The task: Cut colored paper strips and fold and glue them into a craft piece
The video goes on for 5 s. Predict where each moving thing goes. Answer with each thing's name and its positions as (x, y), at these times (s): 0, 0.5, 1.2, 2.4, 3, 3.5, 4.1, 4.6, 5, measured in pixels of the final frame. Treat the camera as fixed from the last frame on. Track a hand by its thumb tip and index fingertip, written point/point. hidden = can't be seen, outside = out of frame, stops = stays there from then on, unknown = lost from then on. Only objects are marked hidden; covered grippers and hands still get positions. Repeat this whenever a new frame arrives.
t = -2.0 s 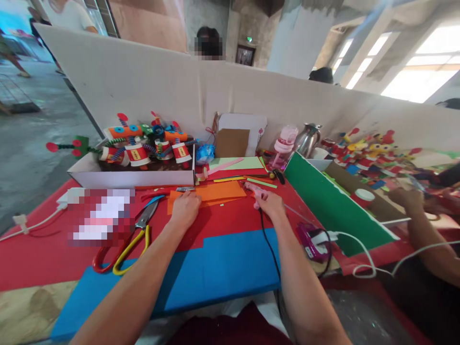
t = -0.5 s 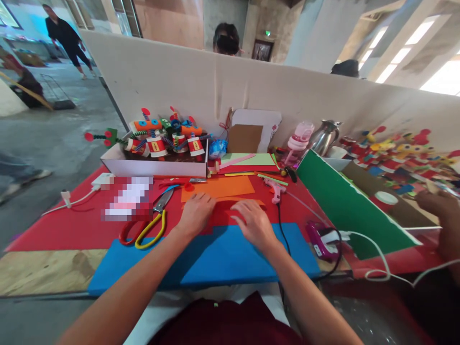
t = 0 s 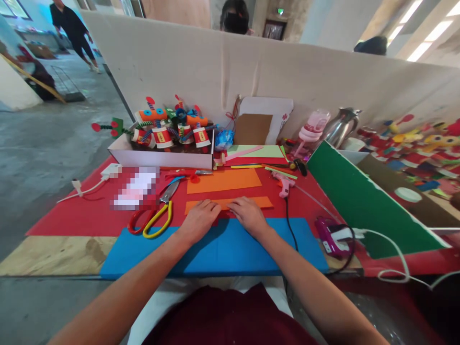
left hand: (214, 212)/(217, 211) (212, 200)/(211, 203) (223, 202)/(222, 206) (216, 195)/(213, 202) stops
right hand: (229, 210)/(226, 207) (235, 201)/(235, 203) (232, 204)/(233, 203) (235, 198)/(237, 201) (237, 198)/(240, 199) (255, 198)/(256, 199) (265, 199)/(264, 199) stops

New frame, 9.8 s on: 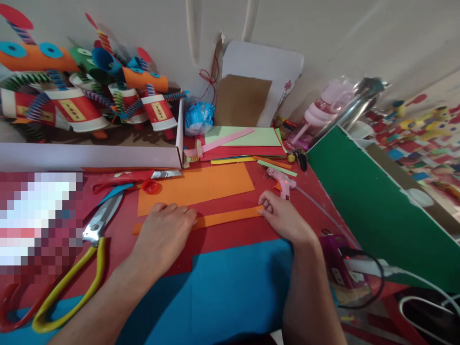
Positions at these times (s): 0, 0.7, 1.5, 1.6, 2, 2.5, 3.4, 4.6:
narrow orange paper strip: (206, 221) (208, 219) (210, 222) (207, 222) (206, 220) (197, 228) (199, 226) (203, 222)
left hand: (189, 217)/(188, 227) (193, 221)/(225, 217) (195, 222)/(222, 219) (194, 222)/(222, 219) (193, 231)/(200, 226) (153, 241)/(161, 240) (150, 234)/(146, 244) (144, 234)/(146, 239)
right hand: (263, 211)/(261, 207) (262, 211)/(259, 207) (224, 243)/(232, 207) (230, 236)/(239, 203) (197, 208)/(191, 186) (173, 242)/(174, 211) (188, 224)/(192, 229) (190, 221)/(194, 224)

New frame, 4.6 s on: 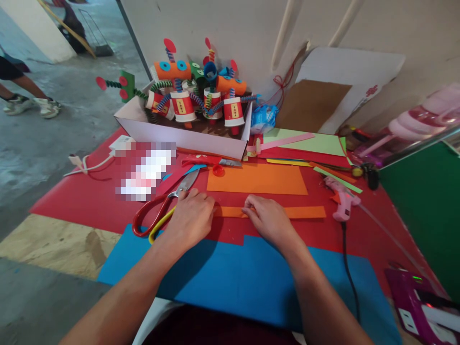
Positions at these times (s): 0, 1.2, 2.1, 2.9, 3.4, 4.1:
narrow orange paper strip: (255, 212) (255, 216) (266, 217) stops
left hand: (211, 206)/(208, 211) (215, 206)/(211, 203) (269, 251)/(251, 209) (261, 250)/(249, 211) (224, 267)/(228, 240) outside/(262, 314)
right hand: (244, 207)/(247, 211) (238, 246)/(237, 213) (245, 238)/(242, 211) (244, 238)/(242, 211) (240, 239)/(241, 211) (246, 233)/(241, 210)

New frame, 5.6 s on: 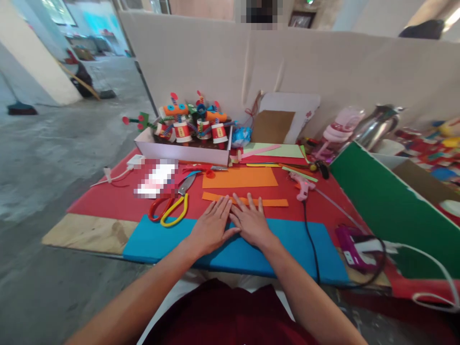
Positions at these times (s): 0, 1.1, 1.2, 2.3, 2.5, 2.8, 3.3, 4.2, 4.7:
narrow orange paper strip: (244, 200) (244, 202) (243, 202) (242, 201) (242, 201) (242, 200) (242, 200) (253, 169) (259, 183)
left hand: (239, 229)/(231, 202) (227, 220)/(224, 200) (227, 220)/(224, 200) (226, 219)/(222, 199) (227, 219)/(222, 199) (228, 219)/(222, 199) (224, 200)/(226, 204) (243, 183)/(239, 188) (244, 195)/(237, 204)
right hand: (228, 215)/(225, 202) (229, 214)/(226, 199) (230, 214)/(227, 199) (229, 215)/(230, 201) (244, 215)/(245, 202) (260, 215)/(259, 203) (267, 218)/(269, 204) (240, 170)/(233, 172) (285, 160)/(277, 162)

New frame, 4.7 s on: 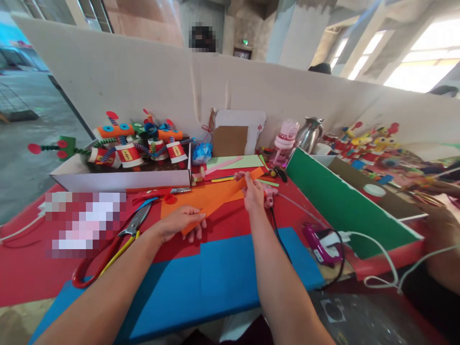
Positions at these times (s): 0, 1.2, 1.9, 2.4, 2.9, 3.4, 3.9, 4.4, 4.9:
narrow orange paper strip: (225, 198) (220, 179) (237, 182) (224, 177) (239, 184) (229, 180) (222, 188) (222, 198) (209, 191)
left hand: (211, 215)/(204, 227) (205, 195)/(204, 205) (204, 204)/(202, 213) (202, 198)/(200, 207) (205, 203)/(201, 212) (204, 199)/(202, 208) (209, 204)/(208, 213) (211, 213)/(207, 222) (209, 203)/(207, 212)
right hand: (246, 171)/(240, 173) (201, 187)/(197, 188) (244, 168)/(240, 173) (208, 186)/(205, 188) (260, 163)/(252, 164) (201, 193)/(205, 197) (200, 195)/(203, 198) (243, 169)/(244, 174) (207, 188)/(208, 196)

